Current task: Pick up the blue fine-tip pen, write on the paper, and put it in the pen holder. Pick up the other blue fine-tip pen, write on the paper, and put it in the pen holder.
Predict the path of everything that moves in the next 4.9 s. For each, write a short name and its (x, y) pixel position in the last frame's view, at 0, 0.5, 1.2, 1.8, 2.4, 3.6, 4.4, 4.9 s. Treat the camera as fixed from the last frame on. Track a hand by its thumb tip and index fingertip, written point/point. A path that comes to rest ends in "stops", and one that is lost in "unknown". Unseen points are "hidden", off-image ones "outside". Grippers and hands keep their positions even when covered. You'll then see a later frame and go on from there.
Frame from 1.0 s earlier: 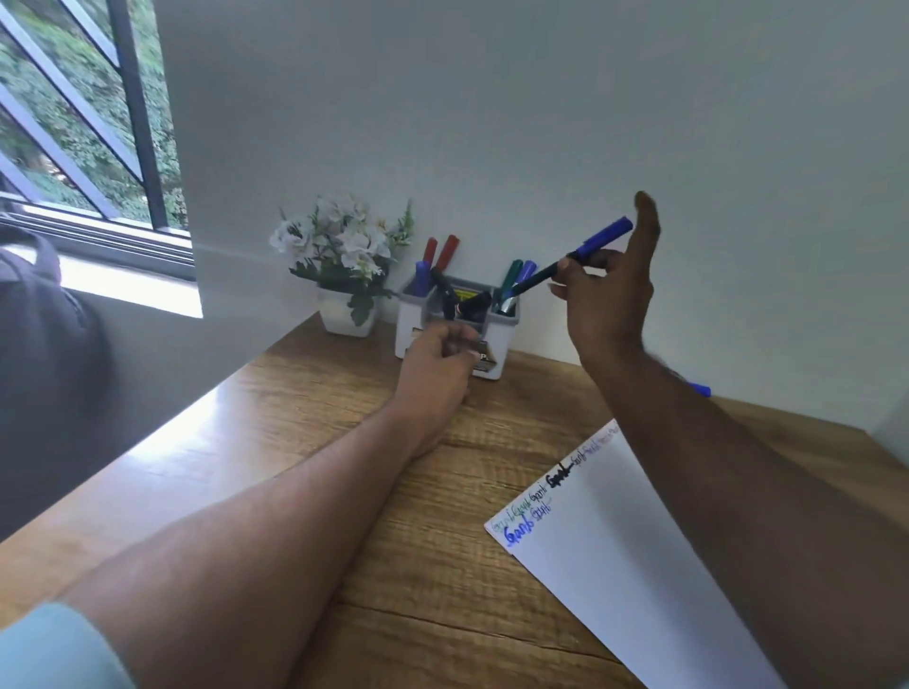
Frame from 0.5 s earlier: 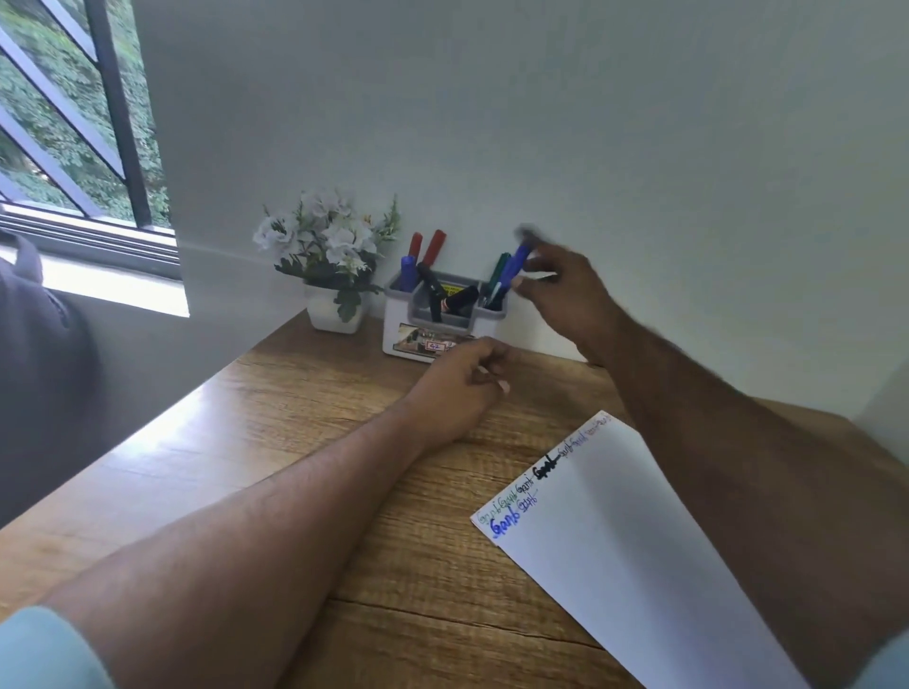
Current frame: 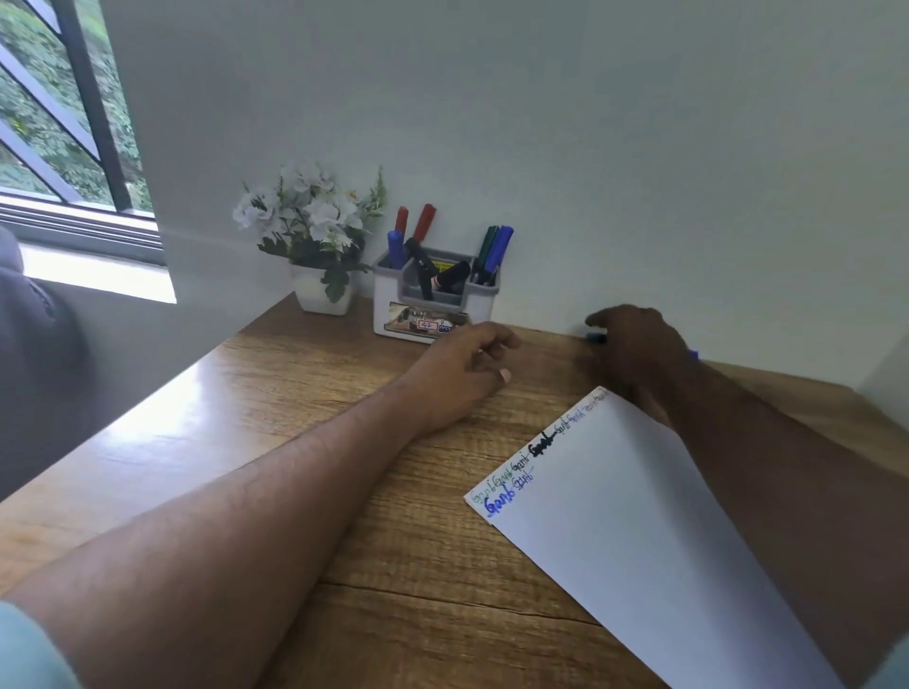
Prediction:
blue fine-tip pen with teal end: (639, 347) (619, 358) hidden hidden (758, 487) (705, 482) (726, 487) (737, 489)
blue pen cap: (692, 355) (635, 350) (532, 342) (512, 386) (493, 398) stops
left hand: (510, 372)/(523, 341) (510, 373)/(522, 350) (538, 348)/(551, 322) (587, 399)/(509, 409) (536, 445)/(487, 417) stops
right hand: (606, 343)/(592, 319) (615, 350)/(598, 352) (614, 346)/(645, 319) (596, 352)/(567, 376) (566, 414)/(563, 432) (555, 422)/(555, 442) (558, 418)/(559, 438) (557, 415)/(557, 435)

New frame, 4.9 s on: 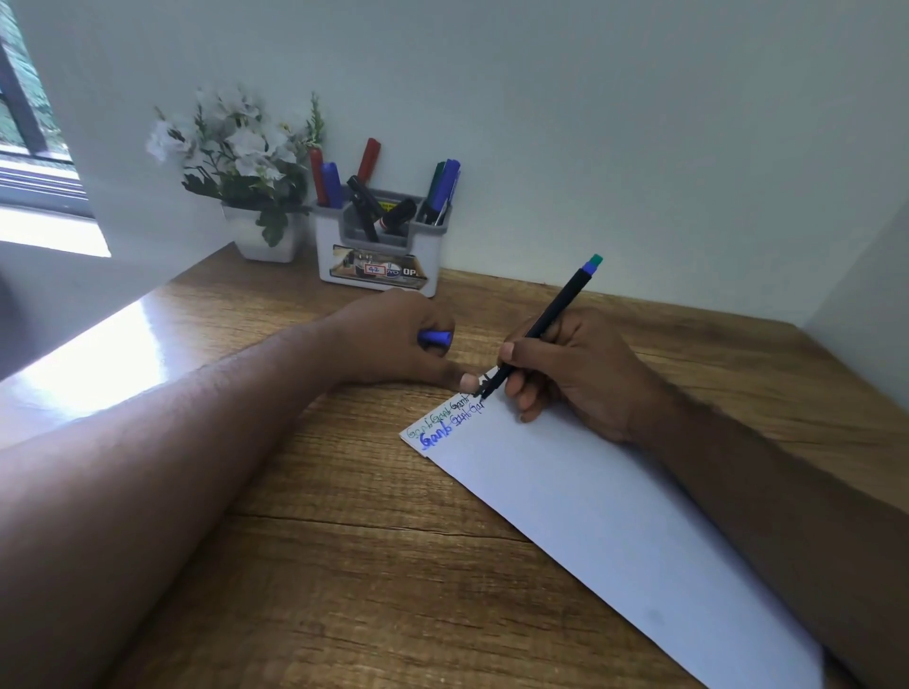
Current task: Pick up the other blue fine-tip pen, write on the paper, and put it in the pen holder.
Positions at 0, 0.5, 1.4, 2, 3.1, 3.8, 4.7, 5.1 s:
blue fine-tip pen with teal end: (541, 327) (543, 325) (551, 325) (557, 318) (527, 317) (499, 305) (346, 184) (343, 177)
blue pen cap: (436, 338) (437, 339) (436, 339) (439, 325) (463, 332) (465, 243) (353, 162) (349, 157)
left hand: (479, 381)/(434, 359) (480, 382)/(435, 361) (481, 383)/(428, 360) (488, 331)/(449, 356) (487, 299)/(522, 291) (376, 234)/(389, 232) (335, 256)/(341, 233) (409, 352)/(425, 333)
right hand: (498, 350)/(496, 369) (500, 348)/(499, 366) (508, 344)/(505, 360) (513, 331)/(507, 349) (496, 323)/(498, 317) (509, 333)/(461, 252) (333, 100)/(327, 130) (513, 343)/(506, 347)

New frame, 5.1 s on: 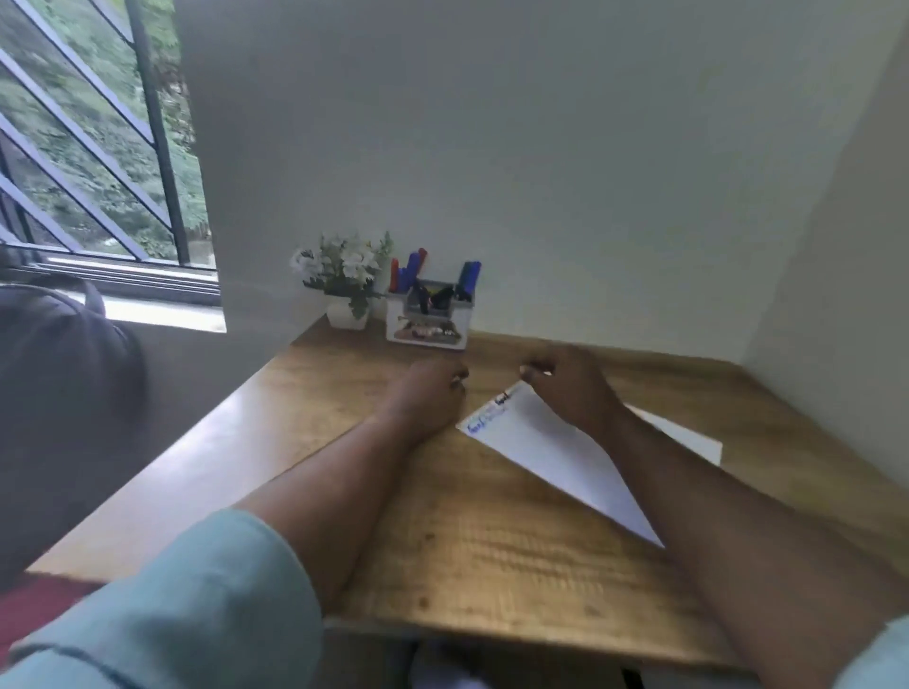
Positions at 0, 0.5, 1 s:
left hand: (461, 383)/(468, 374) (465, 401)/(476, 381) (453, 417)/(465, 378)
right hand: (526, 374)/(522, 378) (525, 409)/(516, 395) (533, 410)/(529, 416)

